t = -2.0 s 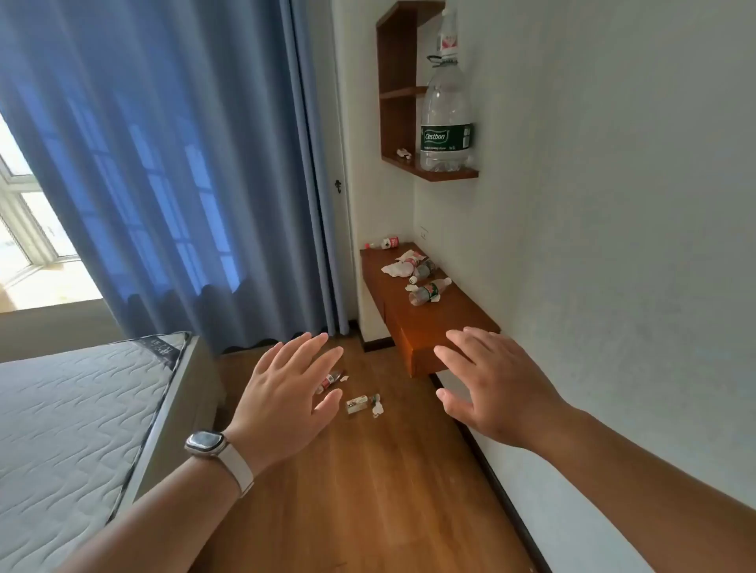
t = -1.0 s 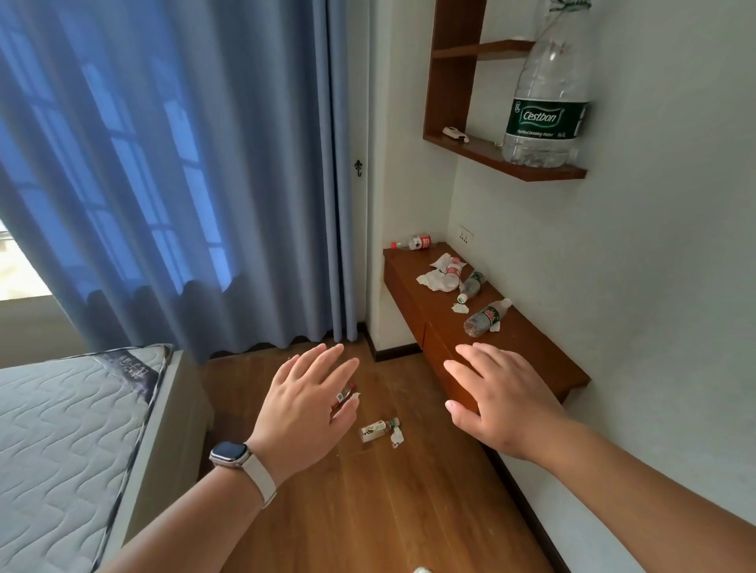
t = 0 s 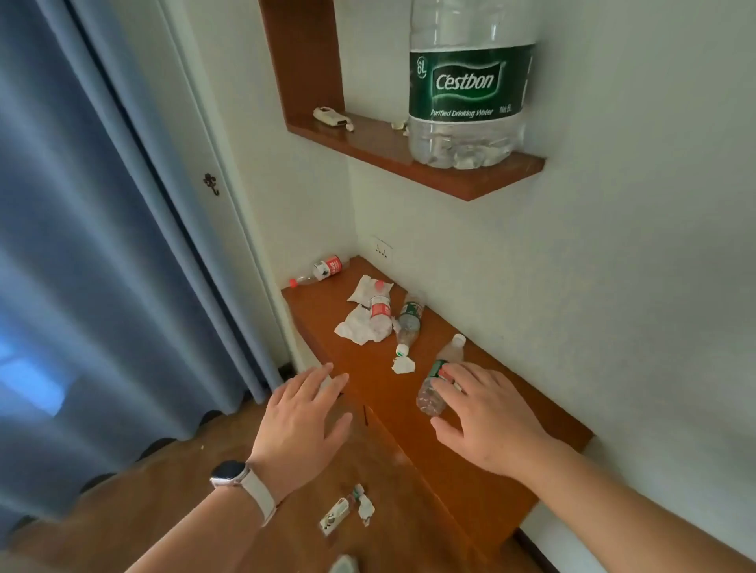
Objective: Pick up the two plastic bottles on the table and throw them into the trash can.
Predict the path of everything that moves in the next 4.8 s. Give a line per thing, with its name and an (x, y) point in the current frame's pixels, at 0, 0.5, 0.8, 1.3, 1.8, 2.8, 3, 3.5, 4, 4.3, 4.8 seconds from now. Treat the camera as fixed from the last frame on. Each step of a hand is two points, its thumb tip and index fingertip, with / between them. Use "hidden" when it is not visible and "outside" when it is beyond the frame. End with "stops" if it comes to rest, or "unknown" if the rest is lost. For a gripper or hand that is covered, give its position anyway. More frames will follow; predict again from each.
green-label plastic bottle with white cap: (441, 373) (441, 373) (441, 373) (444, 373) (449, 370) (488, 430) (515, 487) outside hidden hidden hidden
green-label plastic bottle with white cap: (409, 323) (409, 323) (409, 323) (412, 315) (416, 317) (457, 358) (485, 394) outside hidden hidden hidden
left hand: (353, 405)/(348, 365) (356, 333)/(356, 314) (375, 320)/(377, 307) (419, 319)/(406, 309) (420, 323)/(409, 307) (440, 364)/(452, 339) (462, 400)/(481, 372) outside unknown
right hand: (430, 413)/(430, 376) (408, 349)/(422, 335) (412, 359)/(434, 350) (426, 370)/(451, 371) (429, 365)/(455, 369) (453, 416)/(490, 432) (475, 469)/(511, 488) outside unknown

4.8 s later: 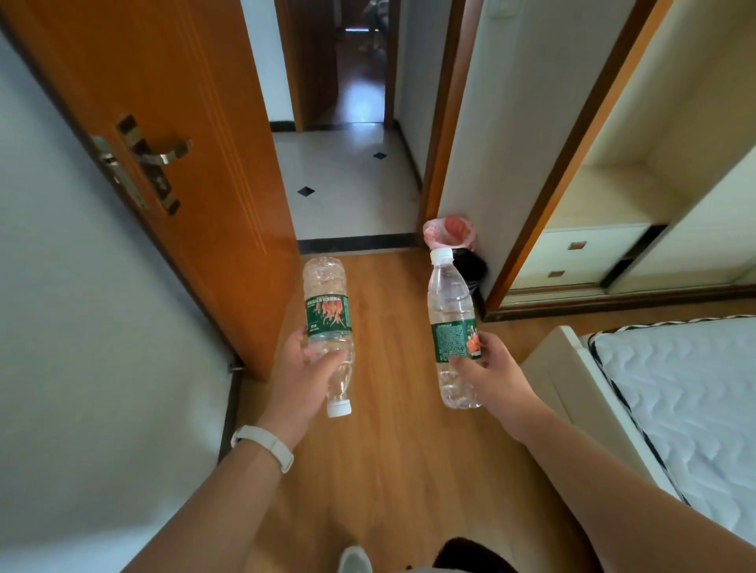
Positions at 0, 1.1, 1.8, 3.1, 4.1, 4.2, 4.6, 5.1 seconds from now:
green-label plastic bottle with white cap: (454, 332) (485, 179) (451, 135) (474, 149) (454, 223) (454, 223) (455, 200) (455, 200)
green-label plastic bottle with white cap: (328, 328) (417, 168) (387, 126) (441, 148) (442, 226) (442, 226) (448, 204) hidden
left hand: (351, 350)/(333, 328) (423, 181)/(410, 171) (388, 135)/(384, 130) (440, 151)/(439, 152) (443, 225)/(443, 227) (442, 224)/(442, 225) (444, 201)/(448, 202) (456, 146)/(465, 149)
right hand: (450, 355)/(467, 332) (477, 191)/(488, 192) (442, 148)/(457, 150) (464, 160)/(475, 166) (443, 233)/(455, 237) (442, 233)/(455, 237) (452, 214)/(460, 218) (461, 154)/(471, 158)

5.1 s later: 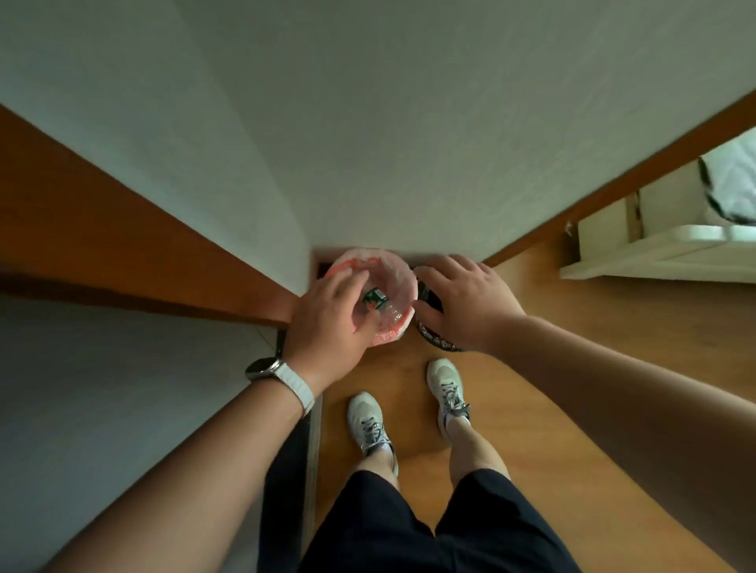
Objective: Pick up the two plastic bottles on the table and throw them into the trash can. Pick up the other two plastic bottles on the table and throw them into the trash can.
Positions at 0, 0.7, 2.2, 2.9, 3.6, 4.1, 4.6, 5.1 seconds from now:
left hand: (377, 310)/(366, 275) outside outside outside outside outside outside outside
right hand: (416, 307)/(418, 272) outside outside outside outside outside outside outside

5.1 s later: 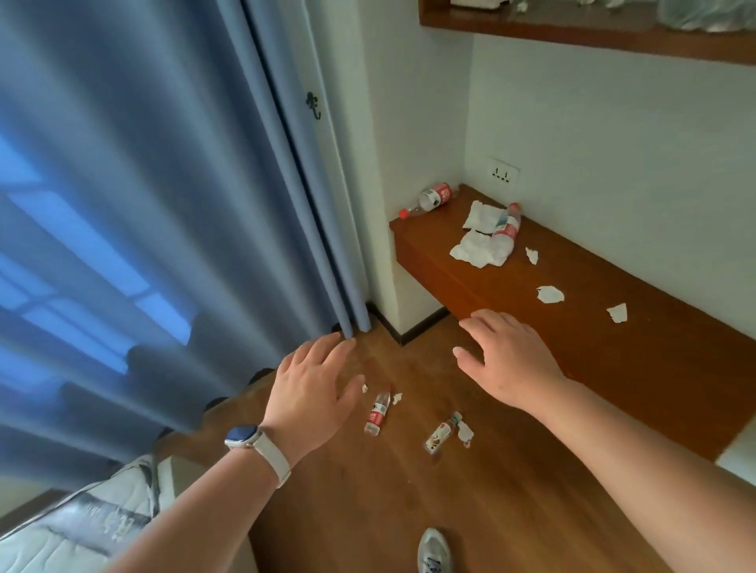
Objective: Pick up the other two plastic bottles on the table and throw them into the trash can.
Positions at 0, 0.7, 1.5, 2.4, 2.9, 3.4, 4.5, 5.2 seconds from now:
red-label plastic bottle with red cap: (429, 200) (429, 200) (429, 200) (448, 204) (501, 202) (530, 234) outside hidden
red-label plastic bottle with red cap: (506, 230) (506, 230) (506, 230) (506, 226) (532, 223) (563, 268) outside hidden
left hand: (361, 371)/(352, 338) (430, 262)/(428, 238) (445, 196)/(444, 187) (450, 204)/(445, 192) (497, 203)/(499, 189) (522, 237)/(532, 219) outside unknown
right hand: (455, 346)/(460, 320) (511, 267)/(521, 253) (497, 212)/(516, 212) (494, 225)/(512, 229) (516, 222)/(540, 223) (536, 264)/(574, 270) outside unknown

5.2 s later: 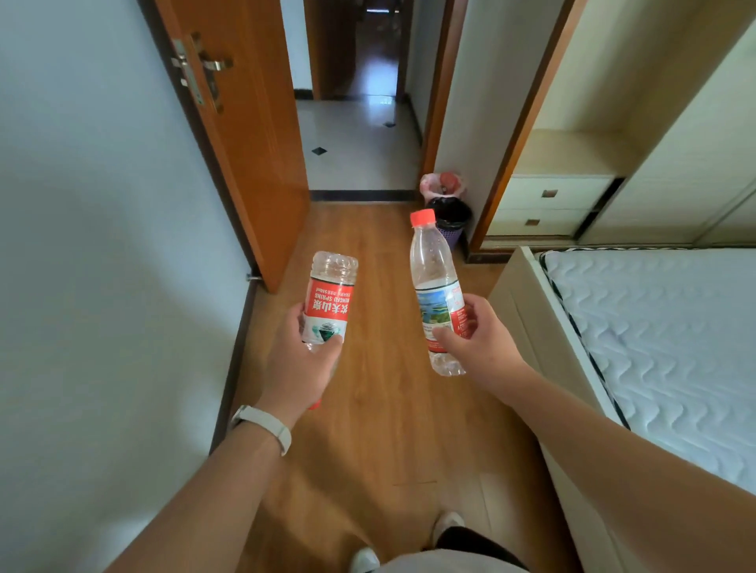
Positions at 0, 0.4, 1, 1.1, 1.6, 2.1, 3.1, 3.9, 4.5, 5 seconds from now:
red-label plastic bottle with red cap: (327, 315) (366, 238) (447, 143) (449, 135) (415, 99) (398, 72) (444, 59) (445, 68) (450, 109) (445, 162)
red-label plastic bottle with red cap: (439, 298) (456, 235) (515, 155) (518, 151) (474, 112) (453, 85) (477, 78) (470, 77) (464, 111) (461, 166)
left hand: (345, 332)/(317, 302) (377, 258)/(356, 234) (450, 160)/(435, 140) (452, 152)/(437, 132) (420, 111)/(408, 99) (402, 83)/(391, 71) (446, 66)/(440, 58) (445, 71)/(445, 69) (450, 112)/(449, 111) (444, 166)/(444, 161)
right hand: (432, 328)/(454, 296) (452, 255)/(467, 237) (508, 169)/(521, 161) (512, 163)/(525, 158) (468, 120)/(481, 117) (446, 92)/(460, 90) (473, 83)/(482, 85) (462, 84)/(473, 85) (457, 115)/(466, 119) (451, 170)/(463, 173)

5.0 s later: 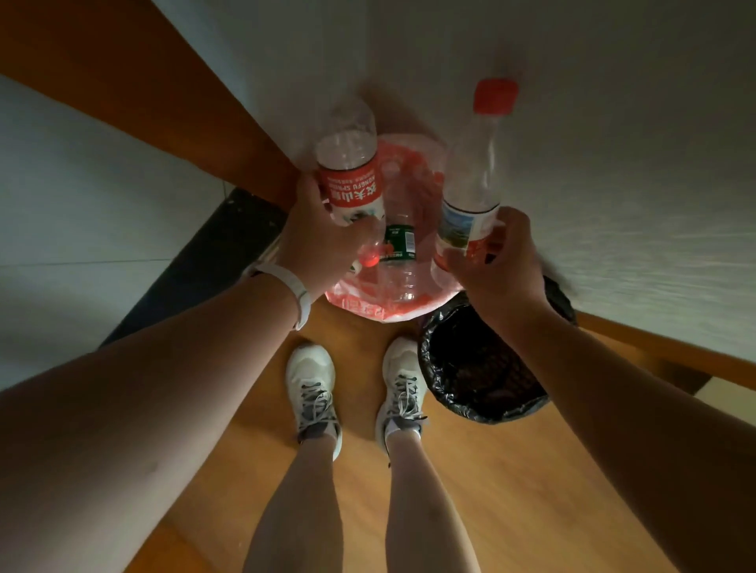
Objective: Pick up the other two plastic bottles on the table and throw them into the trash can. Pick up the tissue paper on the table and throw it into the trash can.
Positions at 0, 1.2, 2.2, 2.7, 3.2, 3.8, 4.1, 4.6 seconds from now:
red-label plastic bottle with red cap: (353, 189) (304, 187) hidden hidden hidden hidden hidden hidden
red-label plastic bottle with red cap: (471, 207) (488, 169) hidden hidden hidden hidden hidden hidden
left hand: (374, 223)/(342, 180) (349, 284)/(360, 138) unknown
right hand: (438, 253)/(484, 213) (535, 342)/(566, 235) unknown

